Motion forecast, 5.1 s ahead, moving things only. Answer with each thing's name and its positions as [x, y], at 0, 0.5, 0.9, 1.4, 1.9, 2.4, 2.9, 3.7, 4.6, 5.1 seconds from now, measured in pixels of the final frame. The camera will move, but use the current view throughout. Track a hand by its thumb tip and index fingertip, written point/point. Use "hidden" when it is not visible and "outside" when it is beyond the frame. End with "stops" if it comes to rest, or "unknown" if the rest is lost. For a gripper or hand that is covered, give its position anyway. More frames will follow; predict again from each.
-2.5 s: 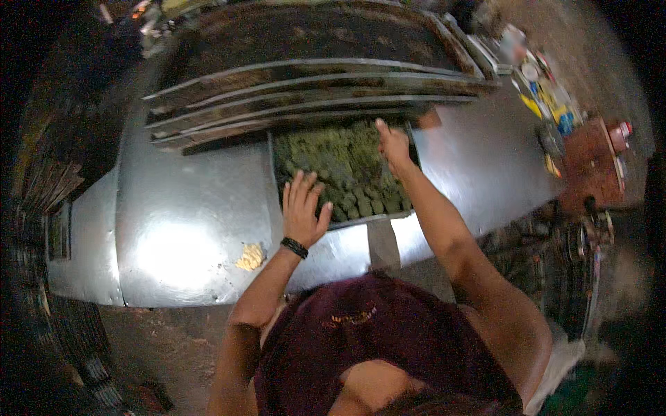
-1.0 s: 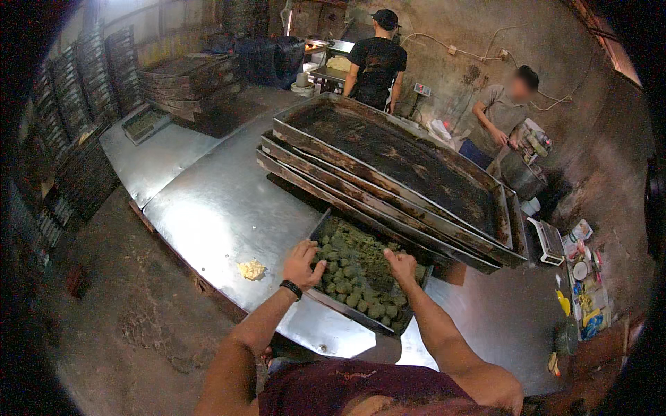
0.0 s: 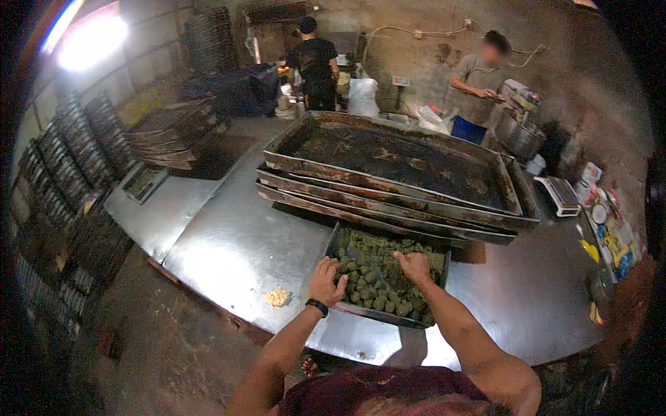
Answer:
green dough ball: hidden [405, 258] [410, 260] [415, 266] [412, 270] [415, 264] [392, 257] hidden hidden hidden
left hand: [345, 275]/[339, 266] [343, 277]/[334, 266] [344, 277]/[336, 265] [352, 278]/[348, 267] [346, 279]/[342, 267] [341, 274]/[335, 261] [321, 265]/[319, 253] [324, 265]/[322, 255] [331, 266]/[328, 259] [346, 275]/[344, 266]
right hand: [397, 255]/[409, 266] [399, 256]/[401, 257] [407, 245]/[407, 256] [416, 252]/[413, 259] [416, 250]/[412, 262] [414, 251]/[412, 260] [384, 245]/[388, 255] [394, 263]/[394, 260] [416, 273]/[416, 271] [421, 257]/[425, 255]

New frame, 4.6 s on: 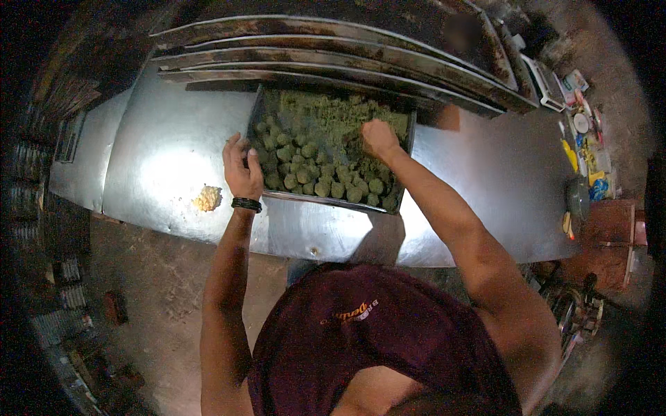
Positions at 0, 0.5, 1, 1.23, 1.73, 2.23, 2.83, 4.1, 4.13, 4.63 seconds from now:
green dough ball: hidden [382, 120] [360, 118] [349, 117] [360, 126] [363, 134] [366, 122] [322, 125] [313, 123] hidden
left hand: [252, 149]/[247, 141] [273, 156]/[268, 145] [270, 160]/[266, 149] [263, 158]/[258, 149] [252, 198]/[243, 191] [279, 323]/[274, 326] [288, 323]/[287, 324] [235, 316]/[237, 318] [236, 314]/[237, 315] [198, 272]/[199, 271]
right hand: [369, 137]/[370, 134] [374, 119]/[379, 115] [348, 114]/[356, 111] [339, 114]/[352, 115] [356, 102]/[357, 120] [363, 103]/[362, 123] [363, 101]/[362, 110] [308, 103]/[317, 123] [301, 103]/[308, 123] [325, 124]/[331, 126]

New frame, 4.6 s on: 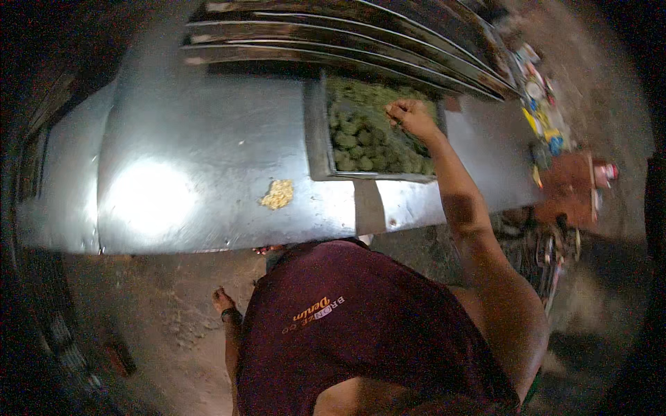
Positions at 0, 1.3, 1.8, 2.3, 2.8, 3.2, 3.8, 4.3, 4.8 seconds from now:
green dough ball: hidden hidden [400, 102] [408, 110] [402, 100] [402, 105] [378, 106] [339, 106] hidden
left hand: [220, 288]/[219, 286] [257, 294]/[263, 292] [251, 296]/[251, 290] [289, 337]/[291, 341] [354, 307]/[327, 302] [388, 247]/[370, 220] [393, 255]/[368, 236] [364, 265]/[341, 248] [312, 262]/[294, 239]
right hand: [389, 109]/[388, 111] [407, 103]/[401, 98] [396, 108]/[402, 107] [406, 113]/[405, 99] [396, 100]/[401, 95] [395, 101]/[392, 100] [371, 95]/[376, 107] [335, 103]/[326, 100] [392, 114]/[392, 110]

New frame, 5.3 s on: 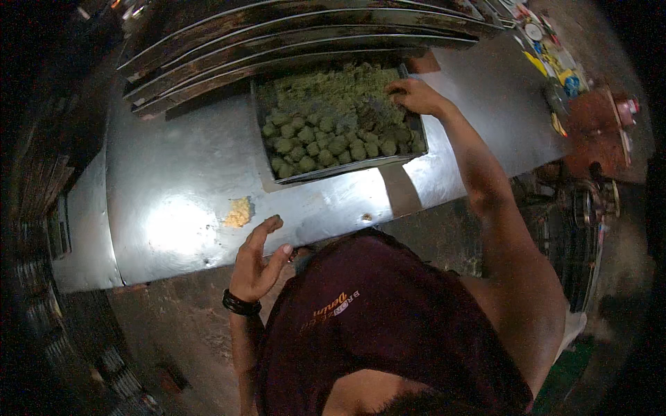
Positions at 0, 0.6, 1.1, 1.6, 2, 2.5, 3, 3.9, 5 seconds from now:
left hand: [287, 246]/[276, 219] [266, 148]/[243, 146] [265, 155]/[248, 152] [264, 154]/[250, 151] [265, 153]/[252, 150] [268, 152]/[257, 149] [266, 152]/[254, 148] [266, 152]/[260, 148] [271, 150]/[263, 148]
right hand: [396, 101]/[389, 92] [381, 114]/[356, 115] [385, 128]/[365, 132] [371, 113]/[360, 113] [356, 119]/[343, 114] [346, 107]/[336, 107] [360, 126]/[351, 127] [369, 115]/[362, 115] [361, 110]/[362, 110]

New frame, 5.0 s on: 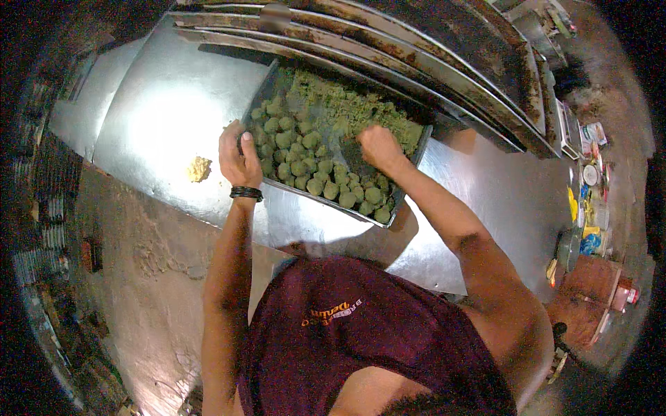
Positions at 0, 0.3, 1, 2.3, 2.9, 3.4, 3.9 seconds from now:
green dough ball: [363, 142] [368, 156] [383, 110] [357, 119] [377, 113] [383, 115] [366, 122]
left hand: [246, 133]/[243, 126] [249, 134]/[243, 126] [283, 171]/[280, 141] [235, 299]/[237, 301] [233, 268]/[233, 267] [198, 301]/[201, 306] [216, 259]/[215, 259]
right hand: [367, 145]/[369, 145] [373, 160]/[371, 155] [381, 96]/[385, 108] [346, 113]/[360, 111] [370, 110]/[377, 108] [376, 97]/[386, 114] [368, 103]/[370, 113]

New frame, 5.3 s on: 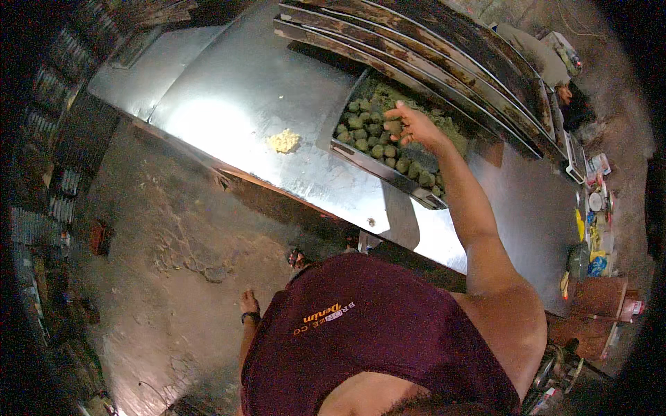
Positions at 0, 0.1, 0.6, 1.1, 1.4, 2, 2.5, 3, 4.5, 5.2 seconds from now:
green dough ball: hidden hidden hidden [413, 129] [404, 133] [437, 122] [426, 129] [423, 130] [426, 127] [400, 121]
left hand: [250, 288]/[254, 294] [241, 288]/[246, 295] [264, 281]/[267, 288] [292, 285]/[294, 290] [286, 279]/[284, 284] [255, 278]/[250, 278] [257, 277]/[258, 283] [280, 276]/[281, 284] [249, 281]/[246, 280] [280, 292]/[284, 299]
right hand: [401, 102]/[390, 118] [393, 104]/[386, 116] [446, 141]/[447, 133] [416, 137]/[414, 130] [419, 140]/[417, 136] [434, 125]/[435, 113] [421, 122]/[429, 126] [425, 135]/[422, 128] [433, 113]/[429, 116] [395, 112]/[403, 124]

